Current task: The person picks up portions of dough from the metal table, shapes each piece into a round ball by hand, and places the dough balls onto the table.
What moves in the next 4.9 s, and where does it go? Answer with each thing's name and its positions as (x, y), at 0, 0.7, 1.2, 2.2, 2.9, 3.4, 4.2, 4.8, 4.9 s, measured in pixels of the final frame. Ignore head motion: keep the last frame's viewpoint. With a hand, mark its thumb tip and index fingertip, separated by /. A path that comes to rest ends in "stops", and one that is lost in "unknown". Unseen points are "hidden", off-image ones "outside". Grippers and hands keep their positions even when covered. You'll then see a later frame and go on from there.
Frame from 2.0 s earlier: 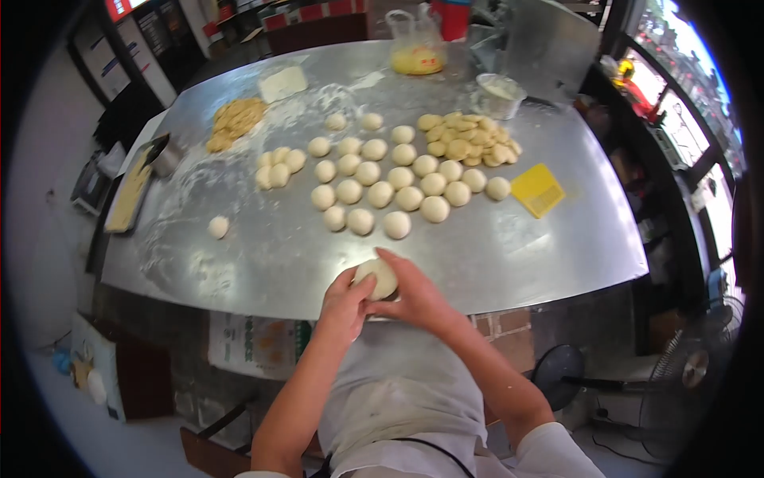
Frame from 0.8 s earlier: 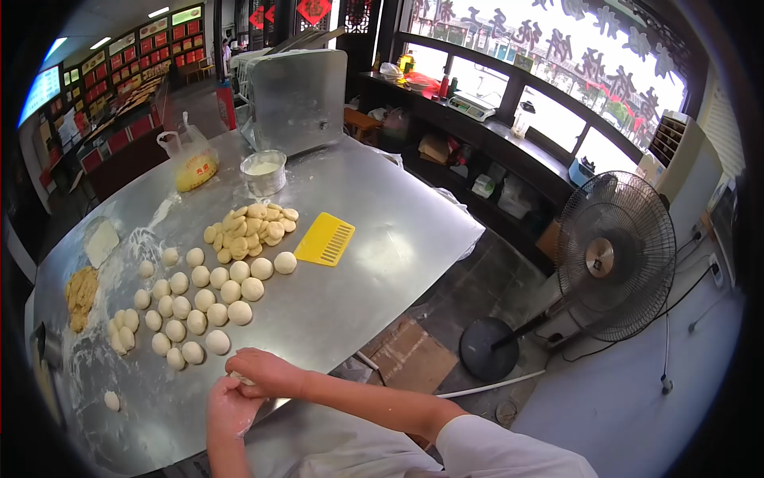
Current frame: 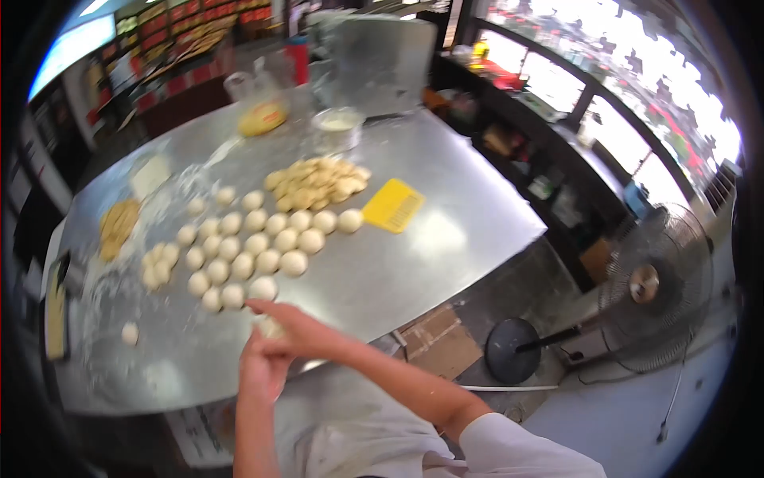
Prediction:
white dough ball: (270, 329) (267, 343) (242, 356) (141, 316) stops
white dough ball: (150, 277) (150, 277) (150, 277) (153, 276) (272, 333) (304, 314) (352, 284) (282, 355) (276, 357)
left hand: (256, 321)/(273, 311) (232, 340)/(258, 328) (215, 350)/(228, 337) (156, 284)/(150, 267) (265, 338)/(269, 328) (268, 335)/(269, 327) (257, 344)/(260, 337) (262, 342)/(289, 333) (253, 346)/(279, 335)
right hand: (258, 345)/(250, 302) (241, 344)/(243, 335) (225, 363)/(214, 339) (289, 347)/(280, 334) (272, 336)/(269, 309) (341, 293)/(339, 273) (349, 280)/(357, 266) (283, 364)/(264, 318) (291, 373)/(277, 315)

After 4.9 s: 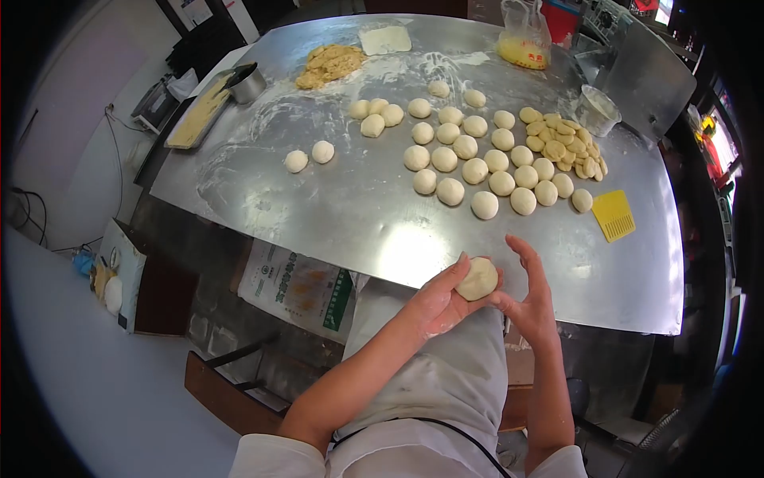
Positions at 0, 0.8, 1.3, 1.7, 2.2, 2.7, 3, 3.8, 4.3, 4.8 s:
white dough ball: (476, 278) (473, 299) (476, 288) (477, 283) (466, 277) (462, 279) (443, 277) (381, 225) (366, 189) (309, 134)
left hand: (465, 254)/(491, 259) (471, 279)/(491, 281) (471, 276)/(489, 270) (453, 256)/(481, 262) (447, 264)/(475, 266) (448, 273)/(474, 278) (428, 258)/(457, 252) (374, 231)/(359, 196) (373, 194)/(364, 172) (351, 125)/(343, 105)
right hand: (480, 303)/(509, 242) (463, 305)/(479, 246) (462, 297)/(464, 259) (474, 274)/(466, 252) (452, 271)/(449, 255) (450, 270)/(447, 251) (442, 264)/(444, 238) (492, 272)/(492, 257) (489, 270)/(486, 259) (488, 267)/(485, 256)

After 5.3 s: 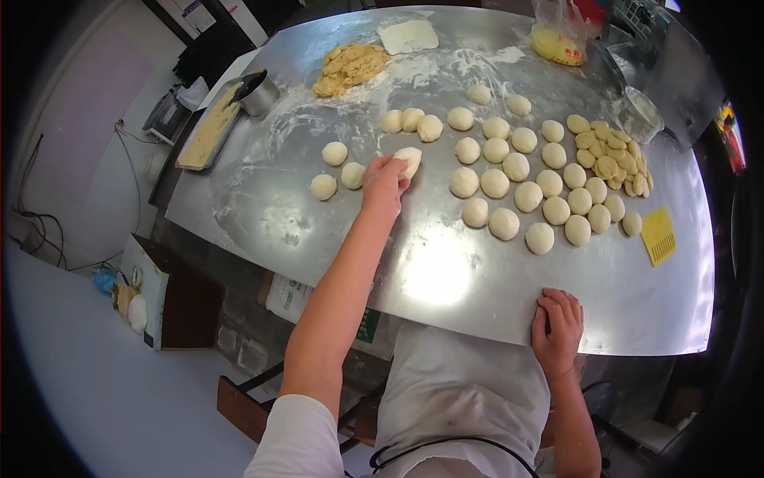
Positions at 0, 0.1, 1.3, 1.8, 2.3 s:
white dough ball: (407, 161) (410, 175) hidden (598, 303) (563, 341)
left hand: (406, 161)/(400, 155) (406, 177)/(401, 169) (478, 294)/(488, 292) (475, 300)/(485, 297) (571, 336)/(569, 323)
right hand: (544, 311)/(544, 302) (543, 312)/(545, 301) (594, 265)/(616, 243) (600, 299)/(614, 290) (551, 359)/(569, 324)

